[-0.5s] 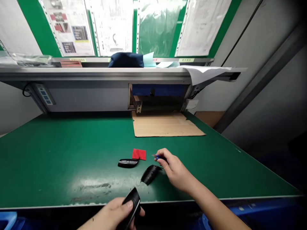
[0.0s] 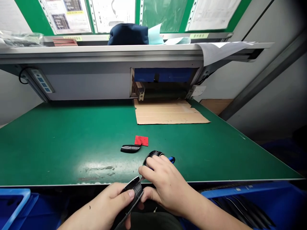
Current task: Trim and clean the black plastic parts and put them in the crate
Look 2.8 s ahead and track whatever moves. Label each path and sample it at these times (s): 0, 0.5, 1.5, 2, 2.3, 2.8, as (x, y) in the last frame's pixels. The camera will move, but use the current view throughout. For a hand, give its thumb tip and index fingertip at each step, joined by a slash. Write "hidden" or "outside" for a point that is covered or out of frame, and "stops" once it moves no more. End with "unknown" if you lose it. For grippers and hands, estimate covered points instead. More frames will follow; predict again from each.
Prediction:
curved black plastic part: (129, 202) (131, 205) (130, 186) (128, 182) (129, 184) (132, 185)
blue utility knife: (166, 164) (169, 165) (165, 165) (164, 163) (166, 164) (147, 171)
left hand: (136, 188)/(143, 203) (137, 191)/(144, 201) (131, 174)/(135, 166) (130, 170)/(133, 171) (131, 171)/(134, 176) (132, 172)/(135, 169)
right hand: (136, 192)/(146, 178) (137, 187)/(150, 182) (137, 195)/(146, 179) (132, 183)/(143, 176) (134, 183)/(143, 177) (141, 187)/(153, 190)

